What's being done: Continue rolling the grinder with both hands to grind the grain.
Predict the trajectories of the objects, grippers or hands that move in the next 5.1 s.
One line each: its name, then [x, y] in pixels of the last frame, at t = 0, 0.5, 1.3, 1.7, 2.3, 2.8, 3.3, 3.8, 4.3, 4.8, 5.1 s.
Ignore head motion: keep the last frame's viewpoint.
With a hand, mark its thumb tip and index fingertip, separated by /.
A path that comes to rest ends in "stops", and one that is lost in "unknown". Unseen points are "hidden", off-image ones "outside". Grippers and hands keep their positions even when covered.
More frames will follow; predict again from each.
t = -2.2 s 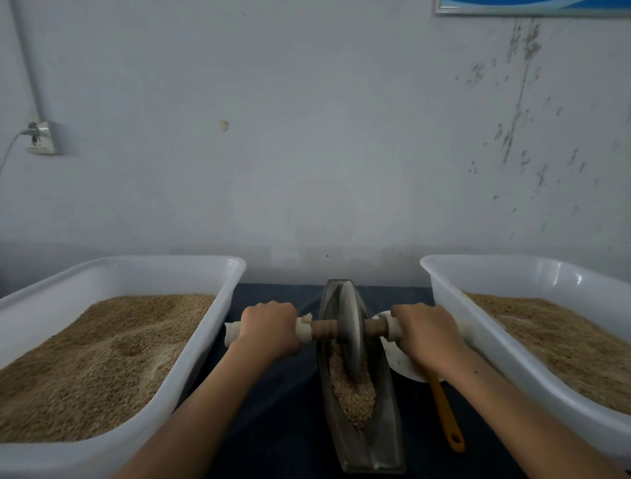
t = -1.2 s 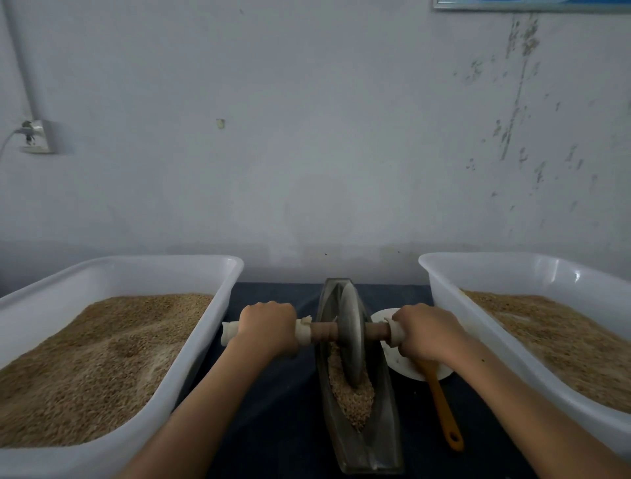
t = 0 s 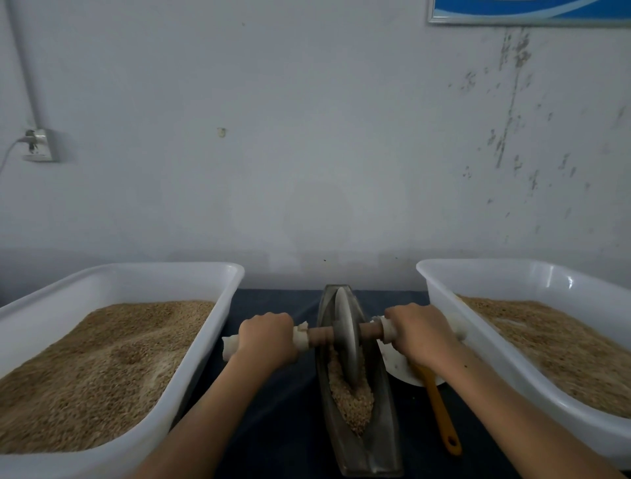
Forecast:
metal grinding wheel with handles: [346, 334] [351, 341] [353, 343] [349, 334] [350, 343] [347, 336] [346, 339] [353, 344] [345, 335] [347, 345] [347, 336]
left hand: [292, 348]/[286, 336] [289, 358]/[285, 340] [291, 354]/[285, 337] [292, 341]/[288, 330] [289, 354]/[284, 338] [290, 346]/[286, 336] [293, 342]/[289, 338] [291, 348]/[287, 338] [294, 335]/[289, 332] [284, 365]/[280, 349] [289, 339]/[287, 336]
right hand: [393, 330]/[387, 329] [396, 348]/[390, 338] [399, 352]/[395, 345] [395, 332]/[390, 332] [399, 349]/[395, 340] [396, 337]/[390, 329] [392, 333]/[387, 327] [403, 355]/[394, 350] [392, 332]/[388, 328] [399, 347]/[392, 341] [393, 332]/[387, 324]

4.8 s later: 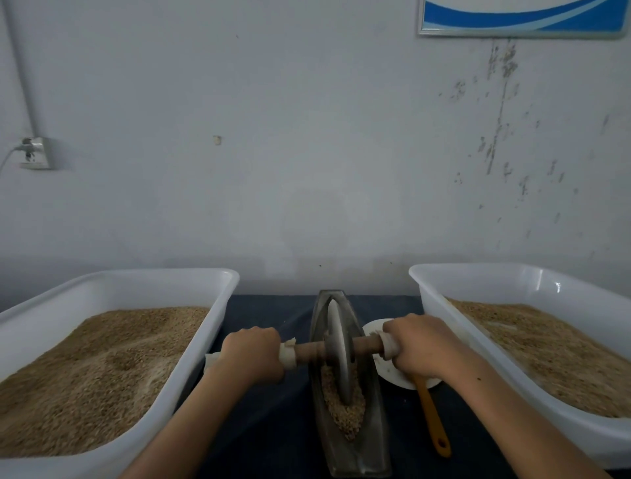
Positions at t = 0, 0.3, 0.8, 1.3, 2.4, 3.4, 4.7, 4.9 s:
metal grinding wheel with handles: [339, 349] [340, 340] [345, 346] [343, 337] [345, 346] [345, 350] [343, 341] [346, 348]
left hand: [278, 369]/[274, 353] [283, 344]/[280, 341] [282, 353]/[279, 345] [289, 331]/[286, 325] [294, 350]/[293, 337] [300, 358]/[300, 336] [303, 340]/[299, 333] [300, 350]/[297, 345]
right hand: [390, 351]/[384, 345] [385, 336]/[378, 328] [395, 357]/[389, 351] [384, 338]/[378, 329] [393, 356]/[381, 348] [391, 359]/[379, 351] [382, 343]/[375, 336] [389, 358]/[377, 351]

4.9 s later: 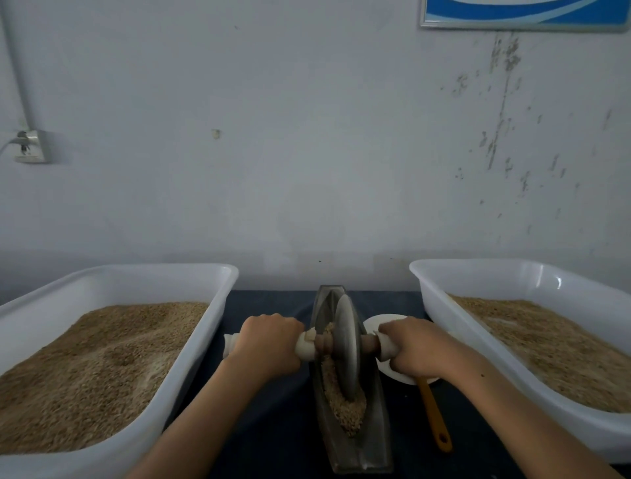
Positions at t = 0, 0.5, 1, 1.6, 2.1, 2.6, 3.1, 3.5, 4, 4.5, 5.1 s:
left hand: [301, 346]/[298, 340] [301, 329]/[298, 320] [293, 353]/[293, 344] [289, 360]/[288, 347] [295, 329]/[293, 321] [292, 347]/[290, 336] [291, 336]/[290, 329] [293, 339]/[292, 329] [293, 341]/[291, 332] [291, 333]/[290, 321] [293, 342]/[291, 333]
right hand: [390, 353]/[378, 347] [379, 337]/[375, 326] [382, 345]/[377, 339] [386, 343]/[378, 338] [377, 337]/[378, 329] [390, 354]/[383, 346] [384, 344]/[377, 333] [390, 352]/[381, 343] [386, 347]/[378, 336] [384, 341]/[377, 332] [389, 355]/[379, 347]

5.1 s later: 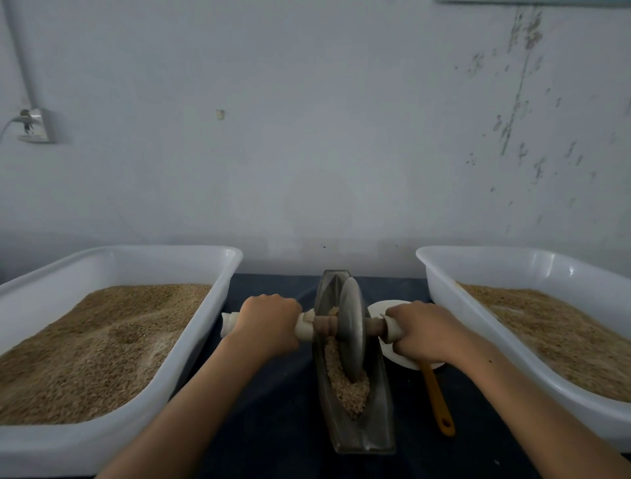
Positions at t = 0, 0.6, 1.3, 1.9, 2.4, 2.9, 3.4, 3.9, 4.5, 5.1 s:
left hand: [297, 325]/[295, 316] [294, 329]/[292, 321] [301, 313]/[296, 308] [295, 321]/[295, 310] [296, 331]/[294, 323] [301, 311]/[297, 303] [297, 331]/[295, 320] [300, 315]/[298, 306] [299, 324]/[302, 312] [297, 333]/[297, 322]
right hand: [393, 340]/[383, 332] [389, 328]/[385, 321] [387, 321]/[379, 310] [388, 324]/[383, 316] [390, 334]/[382, 327] [387, 320]/[377, 308] [390, 334]/[380, 326] [387, 322]/[376, 307] [386, 323]/[372, 310] [392, 337]/[379, 329]

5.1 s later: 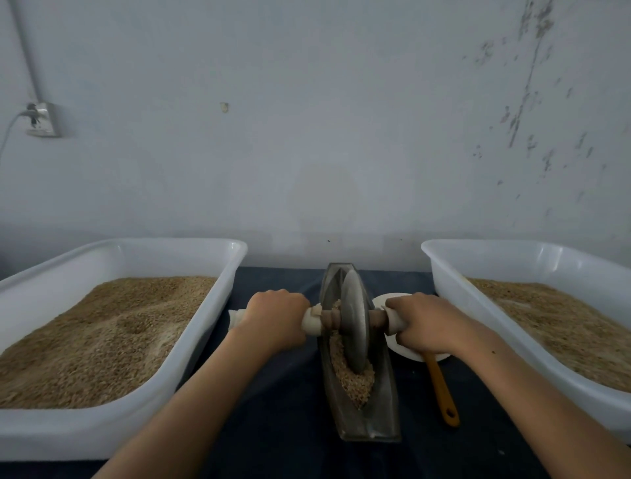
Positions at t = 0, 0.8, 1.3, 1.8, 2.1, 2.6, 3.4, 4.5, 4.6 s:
left hand: [301, 324]/[302, 314] [304, 325]/[303, 316] [312, 308]/[307, 298] [304, 327]/[304, 313] [305, 310]/[303, 302] [303, 333]/[301, 321] [303, 328]/[303, 315] [306, 309]/[304, 301] [305, 306]/[303, 297]
right hand: [397, 329]/[384, 321] [395, 328]/[383, 319] [387, 315]/[379, 301] [393, 323]/[382, 317] [388, 313]/[378, 295] [385, 321]/[381, 314] [389, 327]/[383, 324] [390, 314]/[382, 308] [387, 312]/[379, 302]

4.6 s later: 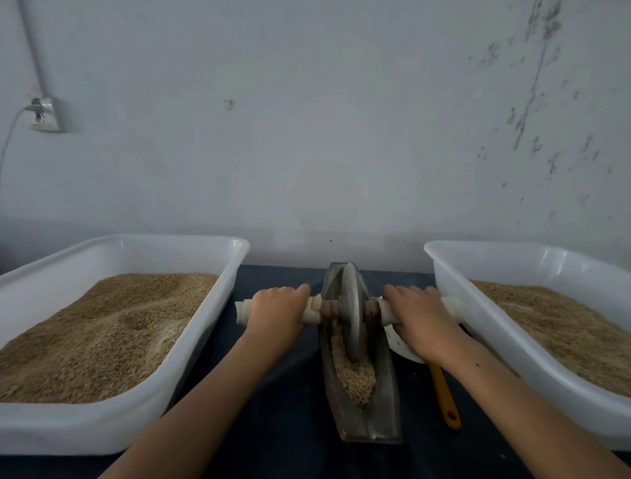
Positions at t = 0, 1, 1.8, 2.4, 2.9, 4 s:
left hand: [307, 304]/[305, 296] [305, 306]/[303, 298] [305, 308]/[302, 300] [302, 308]/[300, 300] [299, 321]/[300, 310] [301, 317]/[300, 302]
right hand: [389, 313]/[381, 302] [391, 313]/[382, 302] [389, 314]/[381, 301] [389, 317]/[383, 308] [392, 326]/[382, 314] [389, 317]/[382, 306]

